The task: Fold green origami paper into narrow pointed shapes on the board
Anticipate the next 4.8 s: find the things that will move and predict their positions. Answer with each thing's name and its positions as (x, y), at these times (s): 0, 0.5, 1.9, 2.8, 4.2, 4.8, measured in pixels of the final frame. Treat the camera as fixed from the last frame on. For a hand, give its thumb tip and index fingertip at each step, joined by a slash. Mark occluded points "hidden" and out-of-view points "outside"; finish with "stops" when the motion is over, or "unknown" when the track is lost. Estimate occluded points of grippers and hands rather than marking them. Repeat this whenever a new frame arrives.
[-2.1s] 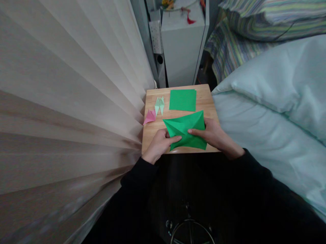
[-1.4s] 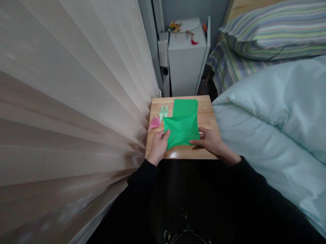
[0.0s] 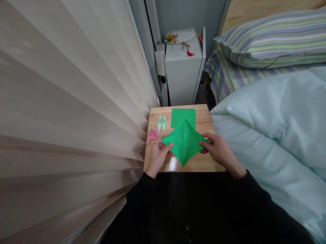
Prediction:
creased green origami paper: (184, 142) (183, 144) (182, 148) (184, 143) (185, 169) (193, 178)
left hand: (174, 143)/(169, 138) (175, 152)/(167, 130) (181, 151)/(177, 141) (183, 152)/(179, 135) (182, 151)/(180, 152) (193, 168)/(192, 154)
right hand: (198, 143)/(198, 140) (196, 143)/(194, 137) (189, 156)/(188, 140) (186, 148)/(194, 130) (187, 151)/(193, 152) (184, 153)/(187, 155)

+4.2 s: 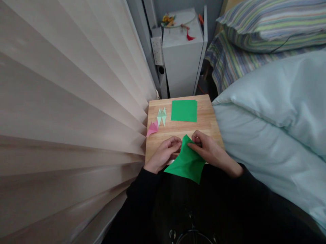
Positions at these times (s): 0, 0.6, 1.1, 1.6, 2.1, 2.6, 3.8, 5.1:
creased green origami paper: (187, 162) (196, 170) (181, 136) (183, 137) (182, 138) (182, 135) (179, 137) (186, 136)
left hand: (184, 144)/(182, 144) (196, 161)/(194, 146) (178, 139)/(173, 133) (171, 137)/(166, 131) (172, 138)/(166, 131) unknown
right hand: (188, 143)/(195, 144) (185, 145)/(189, 148) (191, 137)/(194, 127) (197, 131)/(202, 132) (197, 134)/(202, 132) (200, 129)/(203, 128) (189, 142)/(190, 131) (191, 140)/(190, 129)

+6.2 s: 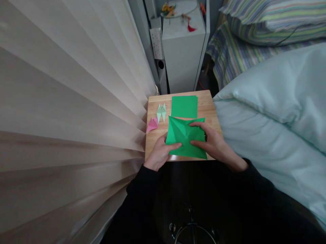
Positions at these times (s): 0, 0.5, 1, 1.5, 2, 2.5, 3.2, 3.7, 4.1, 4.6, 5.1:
creased green origami paper: (186, 138) (185, 137) (185, 135) (184, 135) (183, 135) (184, 135) (179, 133) (181, 131) (181, 133) (180, 137) (187, 148)
left hand: (184, 145)/(180, 134) (186, 145)/(180, 134) (179, 137)/(168, 124) (182, 140)/(183, 133) (181, 139)/(180, 132) (175, 134)/(160, 118) (167, 129)/(162, 125) (171, 131)/(167, 126) (173, 134)/(169, 128) (180, 136)/(177, 128) (179, 141)/(179, 133)
right hand: (191, 141)/(190, 127) (191, 138)/(193, 123) (192, 137)/(192, 121) (190, 138)/(190, 124) (189, 138)/(190, 131) (192, 138)/(192, 125) (192, 147)/(191, 123) (191, 141)/(189, 125) (192, 138)/(191, 133) (191, 136)/(187, 136) (195, 137)/(193, 137)

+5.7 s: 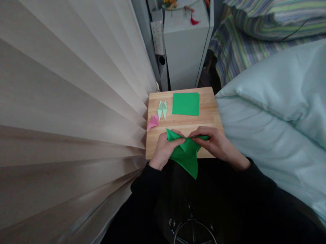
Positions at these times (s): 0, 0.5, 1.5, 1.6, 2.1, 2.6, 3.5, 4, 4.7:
creased green origami paper: (187, 150) (192, 152) (189, 134) (188, 133) (185, 135) (185, 137) (179, 134) (181, 132) (188, 139)
left hand: (187, 140)/(182, 138) (192, 148)/(189, 139) (188, 139)/(179, 120) (188, 141)/(179, 122) (181, 136)/(182, 129) (183, 139)/(183, 128) (180, 133)/(179, 125) (177, 130)/(171, 119) (176, 130)/(177, 125)
right hand: (193, 139)/(188, 139) (198, 138)/(194, 140) (191, 135)/(192, 136) (192, 136)/(193, 137) (196, 133)/(205, 128) (193, 137)/(197, 134) (187, 140)/(194, 135) (192, 133)/(195, 132) (194, 132)/(197, 131)

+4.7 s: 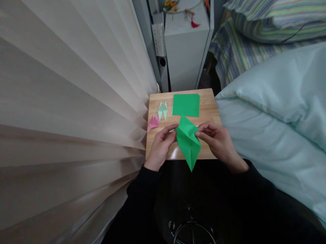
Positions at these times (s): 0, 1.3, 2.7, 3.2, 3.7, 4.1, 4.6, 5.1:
creased green origami paper: (188, 140) (184, 140) (184, 136) (180, 136) (185, 130) (183, 133) (184, 131) (187, 131)
left hand: (176, 131)/(178, 126) (186, 135)/(185, 126) (181, 134)/(172, 124) (175, 132)/(169, 120) (175, 130)/(161, 115) (182, 137)/(166, 118) (183, 136)/(175, 125) (182, 134)/(176, 121)
right hand: (194, 133)/(198, 132) (192, 134)/(191, 137) (193, 132)/(199, 121) (192, 134)/(192, 131) (198, 129)/(199, 128) stops

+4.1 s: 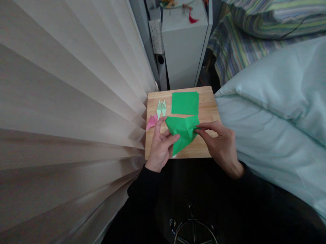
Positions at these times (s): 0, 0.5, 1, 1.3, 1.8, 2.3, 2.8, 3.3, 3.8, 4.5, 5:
creased green origami paper: (182, 131) (183, 129) (186, 130) (186, 131) (185, 135) (187, 138) (184, 136) (182, 130) (181, 129) (182, 129) (184, 139)
left hand: (181, 136)/(165, 117) (182, 135)/(174, 124) (181, 132)/(175, 120) (180, 134)/(182, 125) (183, 134)/(180, 131) (185, 137)/(183, 133) (181, 135)/(179, 129) (176, 130)/(188, 128) (187, 139)/(184, 130) (182, 140)/(183, 131) (181, 141)/(188, 138)
right hand: (196, 129)/(195, 128) (196, 129)/(196, 127) (196, 128)/(197, 128) (191, 132)/(192, 127) (189, 134)/(190, 134) (186, 136)/(186, 138) (188, 136)/(188, 137) (197, 133)/(191, 136) (183, 141)/(194, 129) (188, 138)/(194, 137) (188, 139)/(193, 142)

